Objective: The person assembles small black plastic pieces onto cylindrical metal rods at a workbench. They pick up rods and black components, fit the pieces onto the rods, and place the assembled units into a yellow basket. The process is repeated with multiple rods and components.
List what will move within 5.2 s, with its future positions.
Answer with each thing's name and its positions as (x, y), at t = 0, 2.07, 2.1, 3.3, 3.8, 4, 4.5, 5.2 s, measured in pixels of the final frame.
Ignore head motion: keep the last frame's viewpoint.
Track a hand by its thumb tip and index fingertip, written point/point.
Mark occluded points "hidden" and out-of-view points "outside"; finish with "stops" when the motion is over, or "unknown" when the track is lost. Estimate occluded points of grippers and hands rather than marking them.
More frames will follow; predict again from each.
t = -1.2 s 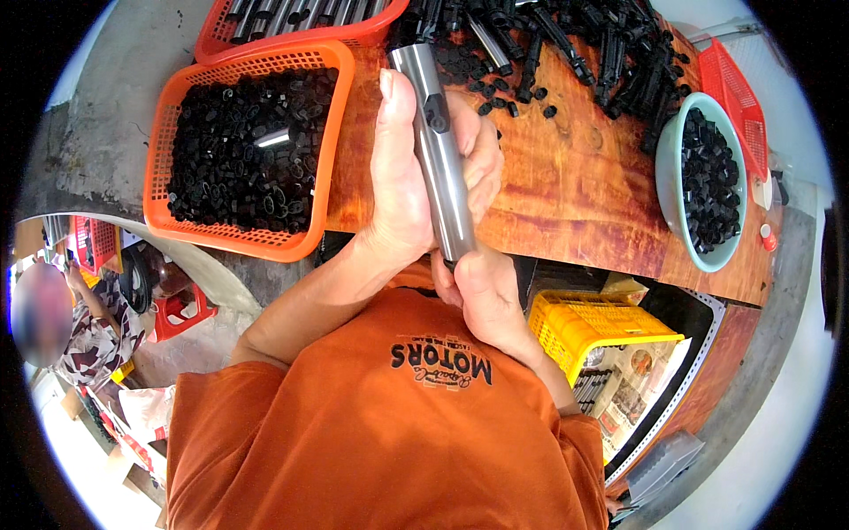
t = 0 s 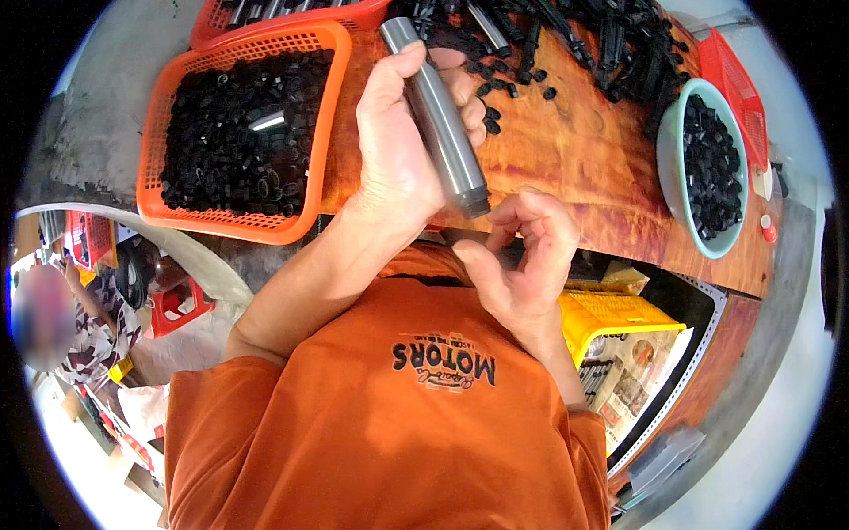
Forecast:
silver metal tube with black insert: (436, 119) (500, 130) (514, 144) (485, 140) (475, 143) (445, 133) (414, 141) (402, 163)
left hand: (407, 46)/(451, 63) (507, 86)/(507, 90) (511, 92)/(509, 92) (446, 44)/(512, 92) (435, 50)/(506, 100) (411, 66)/(455, 92) (395, 81)/(430, 107) (386, 107)/(418, 131)
right hand: (454, 244)/(508, 196) (675, 440)/(768, 327) (670, 429)/(760, 311) (461, 241)/(501, 202) (500, 281)/(551, 208) (623, 394)/(711, 305) (546, 142)/(560, 123) (495, 124)/(505, 116)

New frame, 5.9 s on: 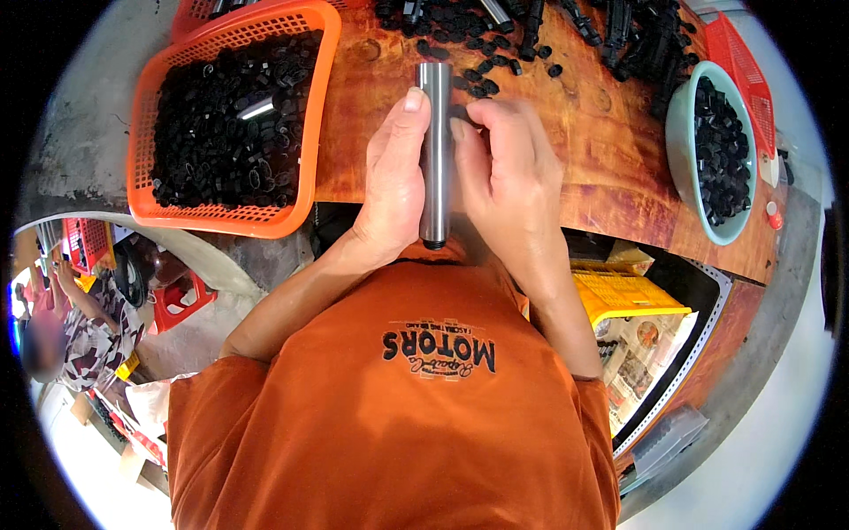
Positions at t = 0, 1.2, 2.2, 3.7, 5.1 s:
silver metal tube with black insert: (434, 154) (462, 175) (483, 184) (501, 201) (552, 211)
small black oval button: hidden hidden (512, 160) (523, 179) hidden
left hand: (409, 92)/(454, 113) (448, 108)/(488, 120) (486, 121)/(510, 149) (514, 157)/(516, 174) (562, 200)/(541, 208)
right hand: (461, 128)/(473, 111) (484, 182)/(495, 143) (505, 178)/(516, 160) (485, 234)/(527, 183) (554, 235)/(551, 208)

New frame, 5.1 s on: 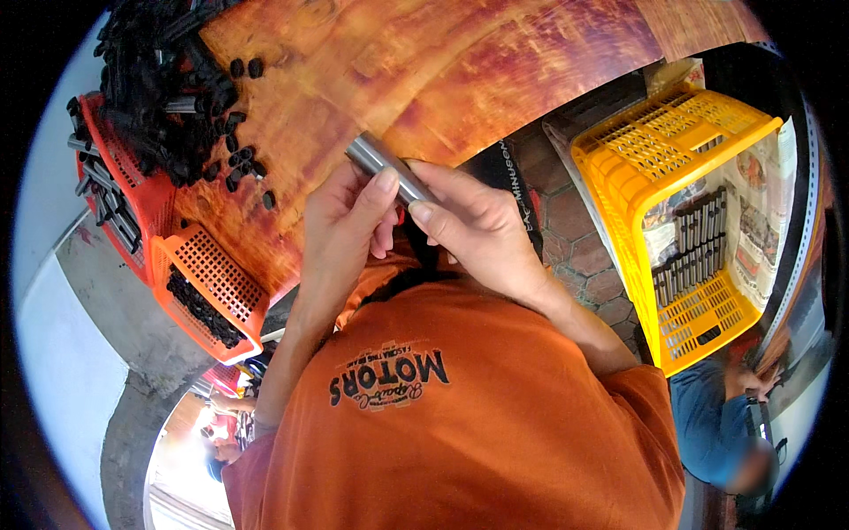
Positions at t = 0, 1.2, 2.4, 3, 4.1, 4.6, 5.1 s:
silver metal tube with black insert: (401, 182) (420, 195) (383, 159) (292, 231) (301, 249) (268, 276) (266, 285)
left hand: (388, 169)/(394, 184) (394, 73)/(357, 24) (284, 76)/(276, 49) (274, 199)/(300, 195) (286, 221)/(302, 211) (247, 265)/(265, 224) (246, 276)/(266, 243)
right hand: (417, 211)/(405, 172) (415, 210)/(450, 215) (411, 203)/(421, 154) unknown

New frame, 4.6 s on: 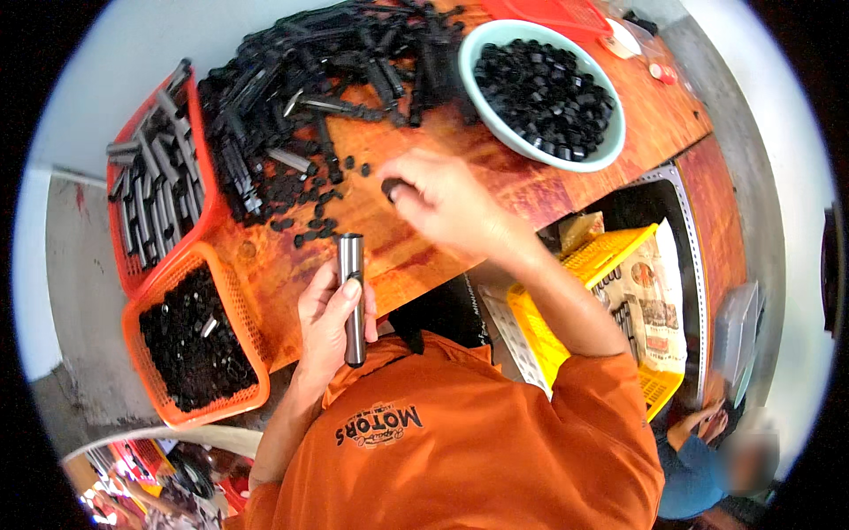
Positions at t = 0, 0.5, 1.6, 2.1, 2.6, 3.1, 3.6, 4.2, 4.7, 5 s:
silver metal tube with black insert: (353, 299) (342, 309) (352, 292) (338, 292) (361, 305) (367, 297) (379, 311) (401, 309) (388, 322) (376, 328)
black plastic end cap: (394, 188) hidden hidden (395, 236) (409, 262) (417, 251) (431, 274) (453, 272) hidden hidden
left hand: (353, 279)/(362, 264) (341, 290)/(354, 278) (367, 304)/(346, 266) (264, 294)/(309, 267) (337, 332)/(351, 294) (345, 326)/(356, 290) (359, 335)/(372, 297) (382, 347)/(379, 298) (377, 353)/(374, 301) (360, 341)/(386, 322)
right hand: (402, 187)/(387, 172) (355, 232)/(328, 213) (367, 274)/(344, 245) (390, 252)/(377, 227) (408, 284)/(392, 234) (411, 292)/(403, 208) (502, 235)/(367, 149) unknown

